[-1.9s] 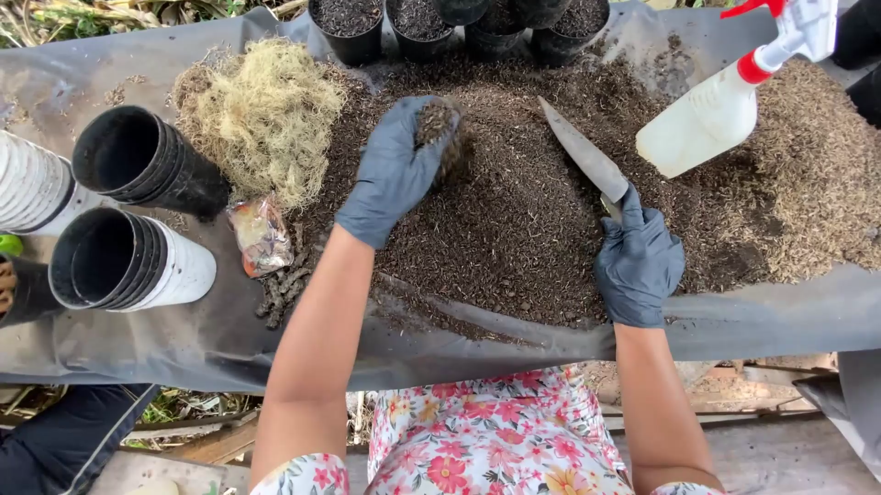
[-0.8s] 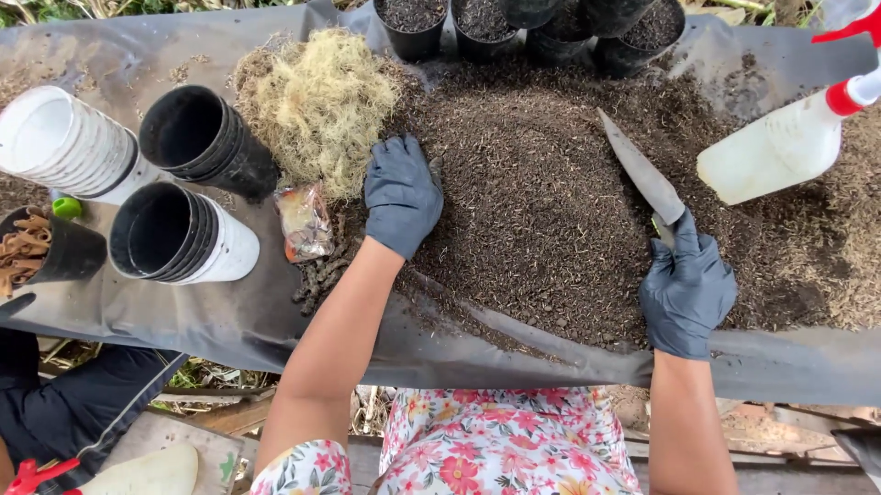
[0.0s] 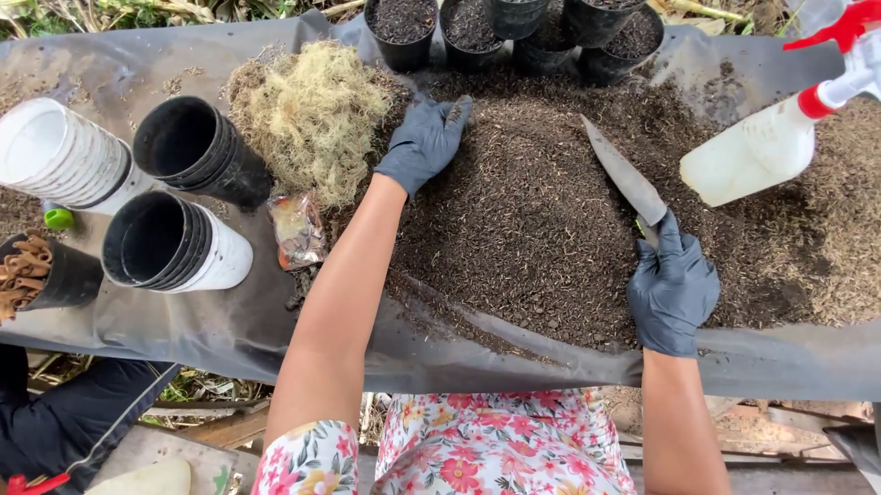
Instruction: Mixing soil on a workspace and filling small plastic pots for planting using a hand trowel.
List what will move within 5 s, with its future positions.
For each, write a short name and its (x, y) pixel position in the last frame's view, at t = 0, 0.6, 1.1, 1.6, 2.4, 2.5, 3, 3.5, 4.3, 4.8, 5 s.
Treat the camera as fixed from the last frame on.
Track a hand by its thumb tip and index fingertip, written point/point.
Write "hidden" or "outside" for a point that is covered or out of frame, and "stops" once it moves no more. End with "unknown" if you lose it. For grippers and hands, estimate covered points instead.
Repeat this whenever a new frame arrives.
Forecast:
metal hand trowel with green-tipped handle: (644, 202) (643, 205) (641, 202) (640, 201) (640, 203) (641, 204) (661, 187) (644, 197) stops
pile of dark potting soil mix: (523, 220) (527, 219) (530, 215) (531, 213) (527, 216) (527, 216) (510, 217) (499, 200) (493, 235) (508, 231) (506, 230)
left hand: (454, 110)/(454, 106) (504, 154)/(488, 100) (494, 228)/(471, 154) (532, 229)/(541, 155) (484, 174)/(472, 149) (472, 236)/(433, 166) (456, 254)/(393, 176) (412, 160)/(416, 128) (374, 151)/(405, 131) (376, 156)/(411, 144) (384, 159)/(414, 148)
right hand: (652, 239)/(669, 209) (646, 242)/(664, 212) (644, 237)/(663, 211) (641, 240)/(661, 213) (643, 241)/(663, 211) (642, 242)/(664, 212) (664, 225)/(690, 189) (472, 299)/(453, 239) (456, 169)/(484, 148) (457, 186)/(471, 186) (522, 153)/(487, 143)

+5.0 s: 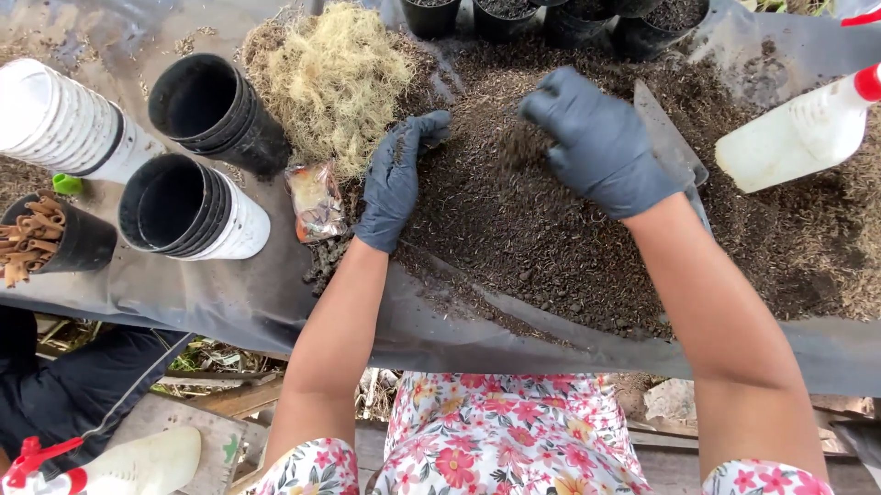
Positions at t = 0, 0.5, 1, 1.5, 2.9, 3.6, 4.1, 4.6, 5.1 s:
left hand: (413, 126)/(443, 116) (438, 138)/(452, 118) (460, 154)/(457, 110) (493, 201)/(441, 146) (497, 247)/(478, 204) (454, 226)/(452, 209) (514, 175)/(492, 108) (494, 182)/(477, 129) (450, 157)/(456, 103)
right hand: (559, 125)/(523, 113) (541, 238)/(549, 143) (559, 147)/(536, 108) (559, 238)/(570, 166) (538, 128)/(515, 116) (552, 175)/(566, 161) (563, 160)/(574, 119) (522, 231)/(514, 164) (562, 128)/(552, 86)

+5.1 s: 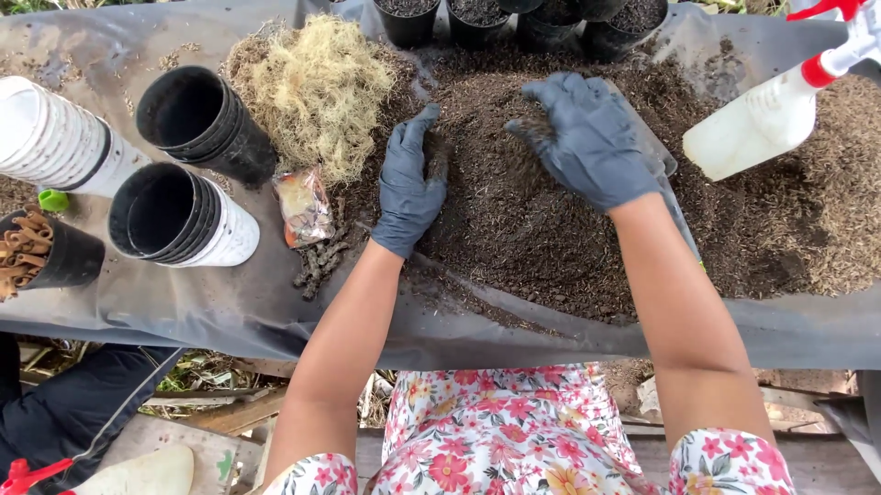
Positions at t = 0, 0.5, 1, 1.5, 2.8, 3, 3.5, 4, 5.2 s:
left hand: (432, 159)/(436, 107) (447, 149)/(440, 114) (444, 151)/(441, 116) (444, 150)/(441, 119) (443, 148)/(442, 121) (438, 148)/(438, 119) (385, 126)/(391, 103) (391, 150)/(385, 138) (464, 110)/(444, 103)
right hand: (536, 126)/(525, 88) (501, 137)/(499, 117) (526, 103)/(527, 94) (533, 209)/(497, 153) (544, 162)/(516, 144) (549, 118)/(535, 101) (445, 224)/(420, 185) (511, 185)/(486, 158) (553, 193)/(553, 160)

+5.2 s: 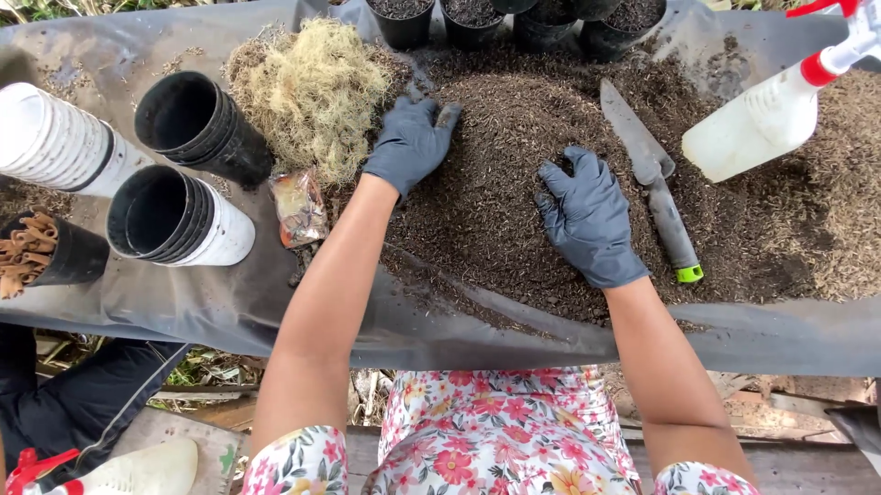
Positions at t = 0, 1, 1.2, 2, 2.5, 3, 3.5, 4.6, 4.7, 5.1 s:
left hand: (456, 111)/(438, 103) (483, 162)/(450, 152) (504, 142)/(494, 110) (532, 217)/(550, 126) (481, 211)/(470, 137) (420, 128)/(417, 94) (407, 124)/(406, 93) stops
right hand: (545, 194)/(544, 160) (554, 200)/(555, 178) (554, 198)/(551, 173) (551, 196)/(561, 161) (523, 214)/(546, 137) (478, 92)/(486, 64) (518, 95)/(489, 80) (520, 102)/(513, 94) (508, 107)/(503, 93) (522, 99)/(537, 98)

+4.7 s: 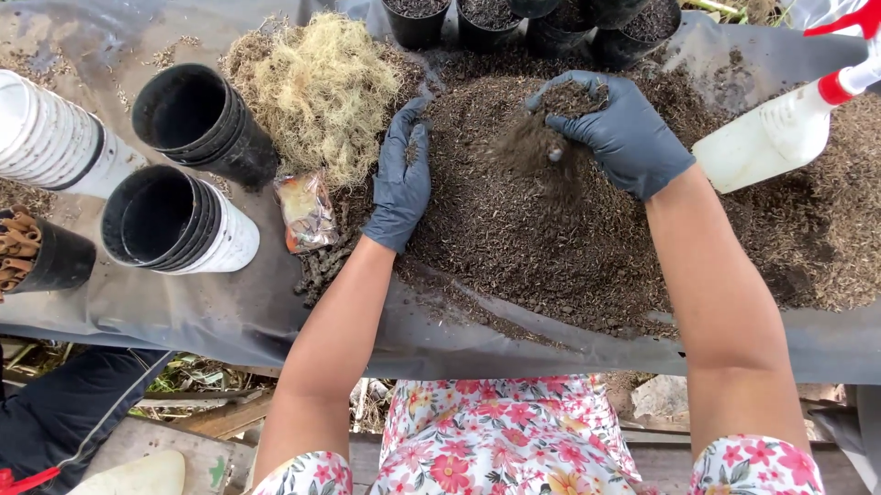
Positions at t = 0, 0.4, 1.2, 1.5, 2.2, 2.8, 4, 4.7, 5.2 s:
left hand: (420, 129)/(423, 101) (418, 129)/(420, 100) (417, 128)/(418, 100) (418, 128)/(419, 100) (417, 127)/(419, 101) (414, 128)/(417, 100) (515, 105)/(537, 102) (434, 137)/(451, 108) (367, 129)/(429, 114)
right hand: (537, 119)/(531, 103) (552, 111)/(561, 109) (501, 139)/(487, 137) (533, 136)/(518, 118) (561, 133)/(530, 106) (534, 133)/(519, 106) (549, 88)/(543, 109) (511, 276)/(477, 268) (501, 197)/(472, 156)

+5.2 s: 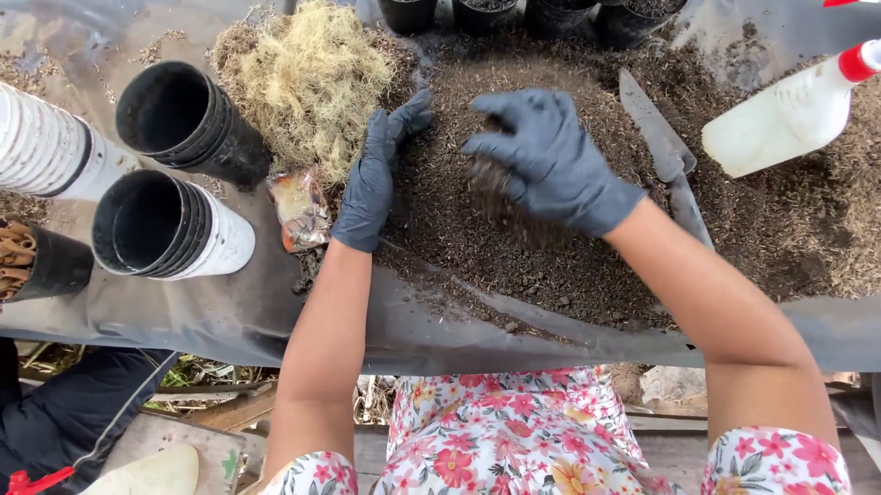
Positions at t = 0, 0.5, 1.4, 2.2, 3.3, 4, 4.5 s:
pile of dark potting soil mix: (523, 199) (529, 194) (535, 198) (554, 193) (540, 202) (542, 198) (566, 200)
left hand: (357, 124)/(422, 105) (368, 113)/(416, 100) (476, 176)/(427, 105) (498, 142)/(491, 103) (437, 112)/(423, 76) (501, 163)/(495, 115) (489, 154)/(500, 112)
right hand: (497, 193)/(466, 150) (465, 170)/(441, 177) (543, 181)/(564, 93) (579, 194)/(609, 133) (473, 136)/(465, 87) (541, 229)/(506, 177) (611, 111)/(575, 87)

